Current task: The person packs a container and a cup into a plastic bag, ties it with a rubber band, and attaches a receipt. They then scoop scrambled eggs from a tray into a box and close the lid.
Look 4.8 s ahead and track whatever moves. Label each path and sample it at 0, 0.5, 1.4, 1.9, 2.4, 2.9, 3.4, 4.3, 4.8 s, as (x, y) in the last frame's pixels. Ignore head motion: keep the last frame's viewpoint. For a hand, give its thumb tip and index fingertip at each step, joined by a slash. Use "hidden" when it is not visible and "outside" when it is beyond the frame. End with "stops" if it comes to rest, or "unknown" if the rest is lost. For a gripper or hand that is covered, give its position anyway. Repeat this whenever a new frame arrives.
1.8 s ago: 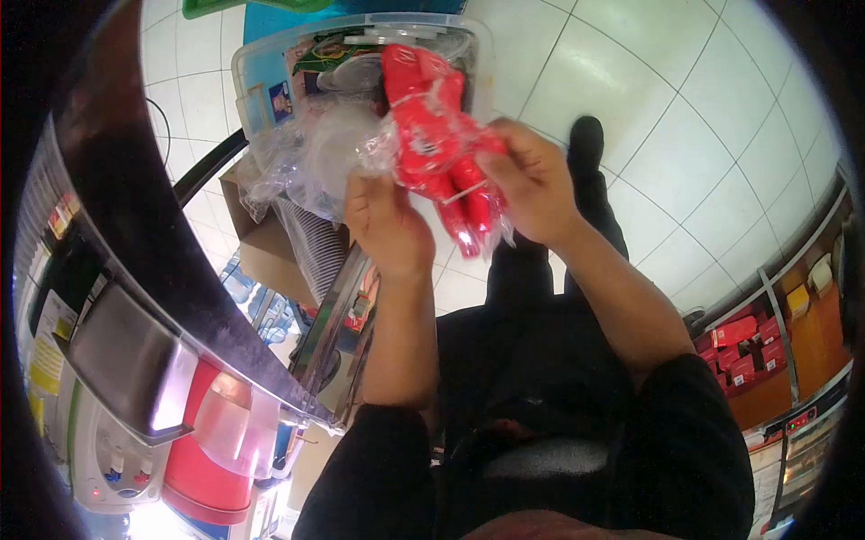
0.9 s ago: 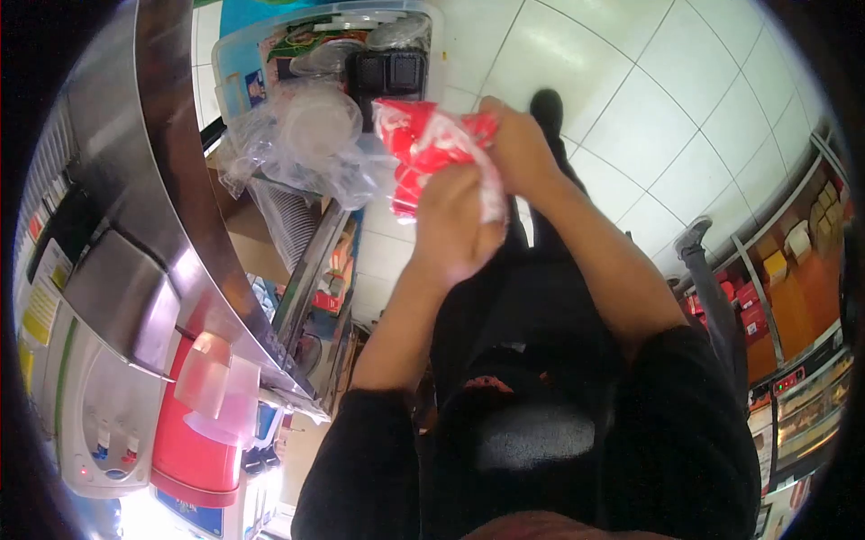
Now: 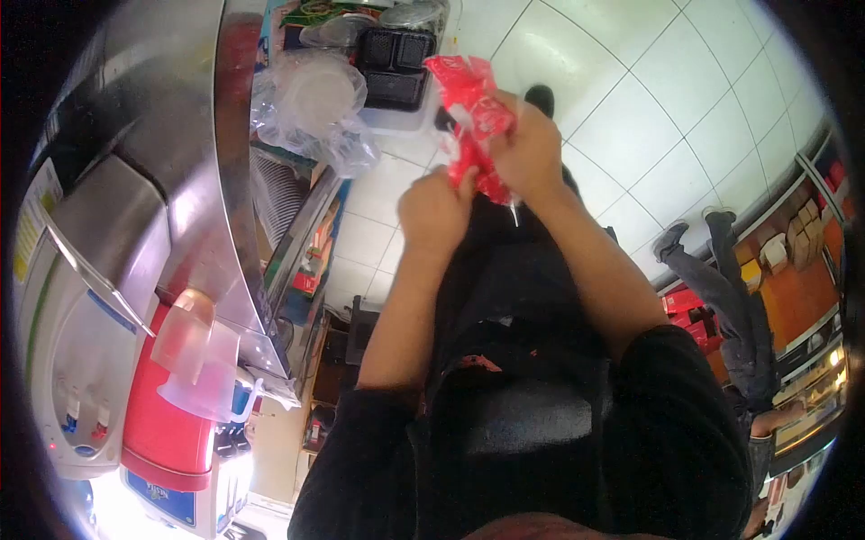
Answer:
bundle of red plastic packets: (476, 128) (420, 165) (446, 226) (475, 201) (334, 70) hidden hidden hidden hidden
red plastic bag packet: hidden hidden (374, 200) (561, 372) (376, 250) (434, 351) (465, 507) (547, 486) (535, 478)
left hand: (469, 179)/(444, 180) (464, 227)/(447, 230) (360, 194)/(362, 184) (520, 385)/(542, 375) (332, 289)/(331, 248) (457, 362)/(426, 353) (461, 506)/(453, 506) (552, 484)/(554, 485) (535, 482)/(532, 479)
right hand: (489, 126)/(493, 91) (436, 129)/(439, 113) (464, 208)/(462, 185) (475, 181)/(476, 175) (377, 96)/(381, 61) (404, 321)/(390, 313) (463, 508)/(451, 510) (531, 488)/(530, 488) (521, 480)/(523, 479)

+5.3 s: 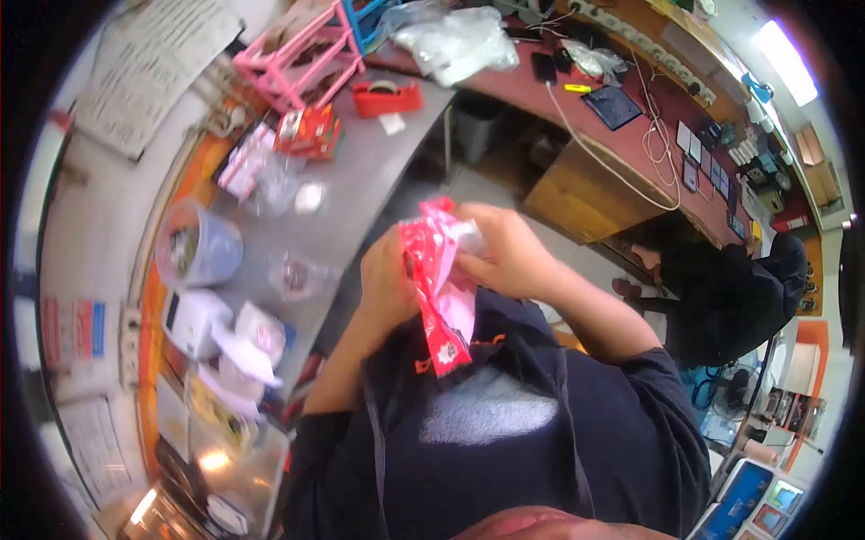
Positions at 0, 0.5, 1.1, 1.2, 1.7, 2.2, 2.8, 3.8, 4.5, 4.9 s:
red plastic bag packet: (437, 281) (441, 66) hidden hidden hidden hidden hidden hidden hidden hidden
folded stack of clear plastic bags: (466, 239) (528, 47) (556, 58) (567, 64) outside outside (536, 7) hidden hidden hidden
crumpled clear plastic bag: (273, 182) (273, 182) (273, 182) (273, 182) (273, 182) (273, 182) (273, 182) (273, 182) (265, 170) (278, 144)
clear plastic carrier bag: hidden hidden hidden hidden hidden hidden hidden hidden (549, 9) outside
left hand: (441, 260)/(429, 230) (449, 72)/(438, 56) (490, 118)/(485, 123) (489, 127)/(484, 131) (482, 135)/(478, 138) (447, 165)/(442, 166) (439, 207)/(429, 213) (436, 204)/(426, 216) (271, 179)/(257, 193) (325, 134)/(316, 125)
right hand: (454, 254)/(453, 217) (544, 41)/(543, 43) (558, 49)/(557, 56) (572, 50)/(570, 57) outside (532, 9)/(535, 11) outside (537, 3)/(537, 4) outside (464, 1)/outside

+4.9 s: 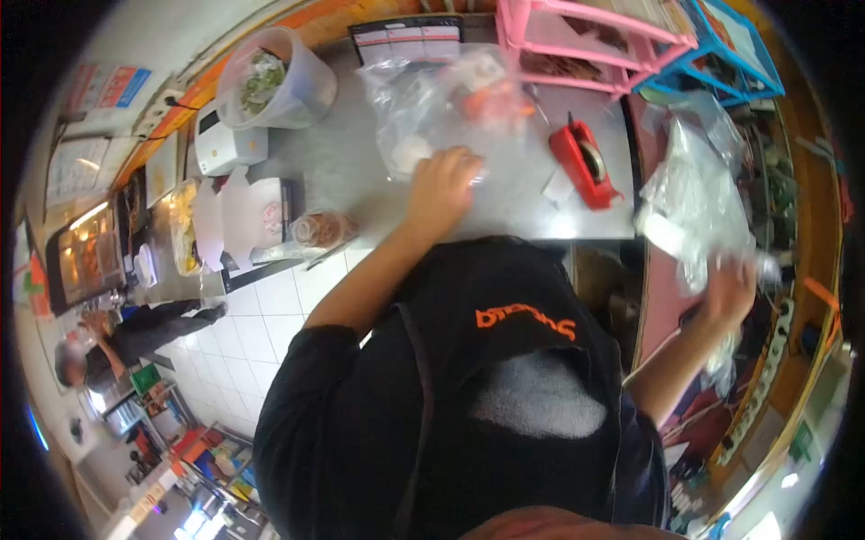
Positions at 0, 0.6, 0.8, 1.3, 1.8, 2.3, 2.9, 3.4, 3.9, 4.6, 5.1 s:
crumpled clear plastic bag: (426, 108) (440, 135) (531, 176) (679, 99) hidden hidden hidden hidden hidden hidden hidden
clear plastic carrier bag: (750, 270) (525, 221) (437, 155) (476, 165) (450, 191) (461, 195) (477, 207) (437, 213) (421, 214) (472, 211) (455, 219)
red takeaway box: (487, 92) (487, 92) (487, 92) (487, 92) (487, 92) (482, 89) (419, 170) (444, 214) (436, 211) (449, 216) (457, 213)
left hand: (470, 177)/(475, 157) (414, 134)/(404, 99) (407, 87)/(391, 63) (415, 102)/(417, 114) (389, 185)/(392, 198) (402, 216)/(398, 214) (383, 193)/(395, 206) (325, 225)/(345, 206) (373, 260)/(380, 204) (399, 207)/(402, 206) (377, 238)/(370, 232)
right hand: (747, 266)/(751, 256) (507, 164)/(498, 153) (565, 146)/(564, 144) (781, 155)/(769, 97) (459, 213)/(451, 194) (456, 95)/(493, 54) (423, 202)/(432, 130) (442, 222)/(433, 199) (430, 214)/(424, 188) (435, 227)/(418, 207) (444, 220)/(427, 207)

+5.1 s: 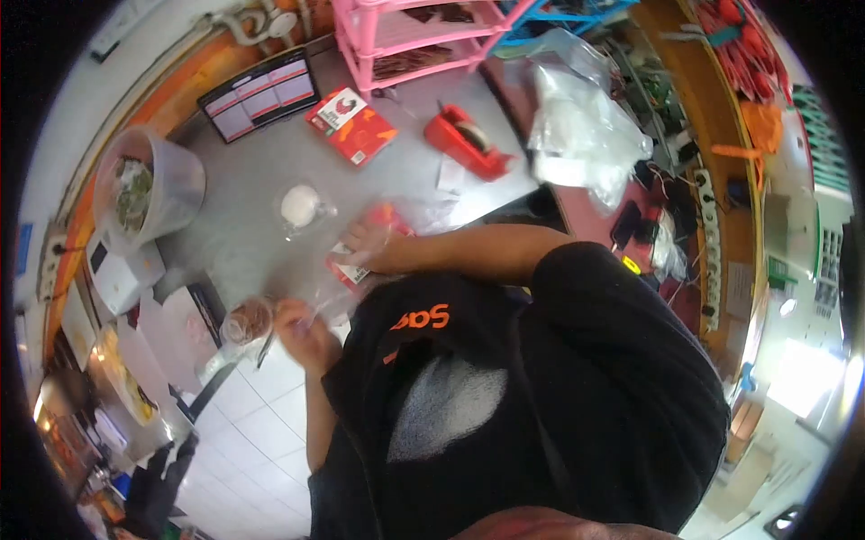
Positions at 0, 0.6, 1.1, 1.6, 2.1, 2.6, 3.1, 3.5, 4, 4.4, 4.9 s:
clear plastic carrier bag: (372, 250) (376, 246) (374, 250) (382, 269) (375, 253) (377, 245) (373, 246) (349, 255) stops
red takeaway box: (351, 127) (351, 127) (349, 136) (311, 273) (362, 254) (366, 242) stops
clear container of white rice: (301, 205) (301, 205) (301, 205) (301, 205) (301, 205) (298, 207) (326, 158) (451, 159) (407, 155) stops
red tape dispenser: (466, 140) (466, 140) (466, 140) (466, 140) (466, 140) (466, 140) (466, 140) (466, 138) (465, 137) (471, 133) (492, 124)
left hand: (310, 305)/(301, 303) (296, 311)/(283, 308) (319, 331)/(325, 333) (301, 321)/(313, 319) (321, 332)/(327, 320) (322, 340)/(320, 336) (316, 307)/(263, 314) (457, 159)/(403, 143) (414, 144)/(374, 151) (464, 149)/(453, 133) (469, 194)/(463, 163)
right hand: (359, 256)/(338, 250) (350, 165)/(331, 150) (349, 147)/(357, 94) (369, 307)/(296, 235) (378, 266)/(335, 261) (301, 205)/(307, 187) (331, 143)/(333, 124) (493, 132)/(479, 115) (495, 159)/(493, 132) (504, 152)/(498, 125) (516, 147)/(519, 119)

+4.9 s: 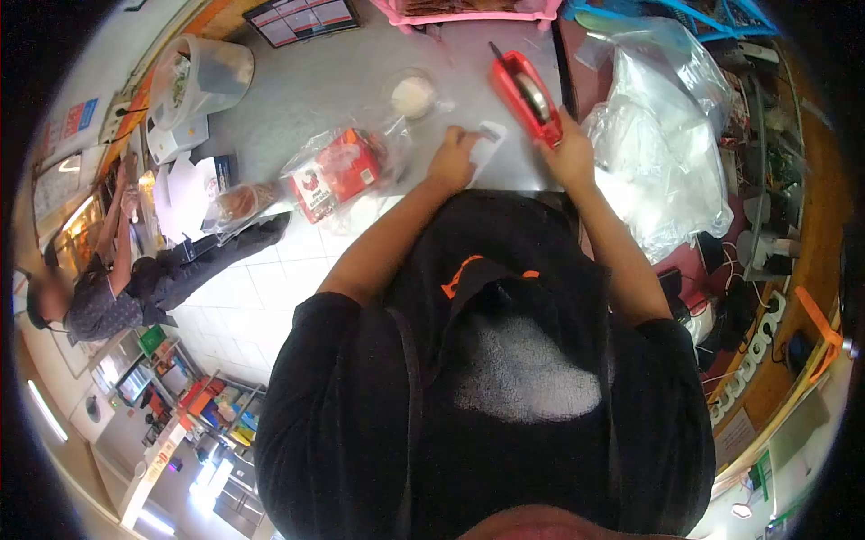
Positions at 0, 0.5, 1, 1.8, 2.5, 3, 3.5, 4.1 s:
clear container of white rice: (414, 96) (412, 96) (464, 126) (468, 131) (481, 132) stops
white paper receipt: (485, 146) (450, 162) (438, 174) (451, 133) (472, 130) (481, 129) stops
left hand: (473, 164)/(479, 129) (449, 176)/(440, 132) (445, 192)/(443, 166) (451, 143)/(455, 117) (479, 144)/(466, 112) (485, 147)/(476, 109) (487, 148)/(471, 105) (448, 124)/(446, 125)
right hand: (539, 133)/(558, 103) (413, 90)/(435, 60) (500, 136)/(516, 105) (574, 159)/(575, 164) (570, 151)/(575, 154) (517, 155)/(521, 155) (502, 130)/(514, 115) (480, 138)/(497, 110)

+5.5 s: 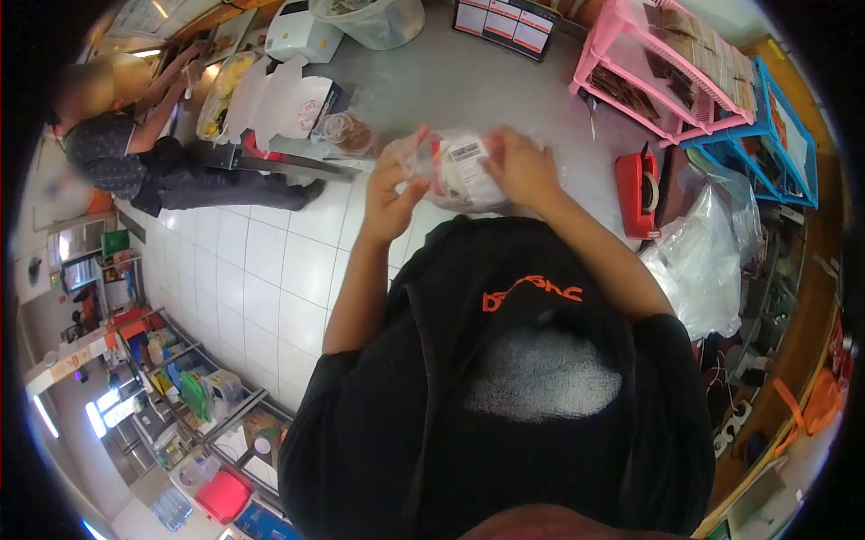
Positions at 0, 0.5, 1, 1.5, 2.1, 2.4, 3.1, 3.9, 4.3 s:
clear plastic carrier bag: (466, 170) (477, 161) (481, 171) (471, 166) (464, 190) (499, 172) (495, 185) (506, 150) (518, 166)
red takeaway box: (459, 167) (485, 162) (479, 178) (472, 171) (469, 198) hidden hidden (510, 163) (515, 181)
clear container of white rice: (464, 166) (471, 156) (475, 164) (468, 161) (443, 186) (453, 186) (470, 186) (491, 140) (512, 154)
white paper receipt: (470, 166) (479, 150) (476, 164) (476, 163) hidden hidden (472, 187) (489, 142) hidden
left hand: (430, 180)/(432, 161) (430, 149)/(414, 128) (485, 172)/(465, 120) (430, 126)/(420, 106) (497, 130)/(506, 122) (474, 181)/(484, 177) (479, 143)/(469, 145) (536, 90)/(520, 103) (539, 120)/(544, 111)
right hand: (487, 166)/(503, 130) (571, 191)/(562, 174) (526, 180)/(530, 181) (528, 209)/(513, 198) (467, 163)/(464, 151) (493, 124)/(489, 135) (489, 162)/(492, 150) (522, 131)/(525, 124) (550, 100)/(547, 100)

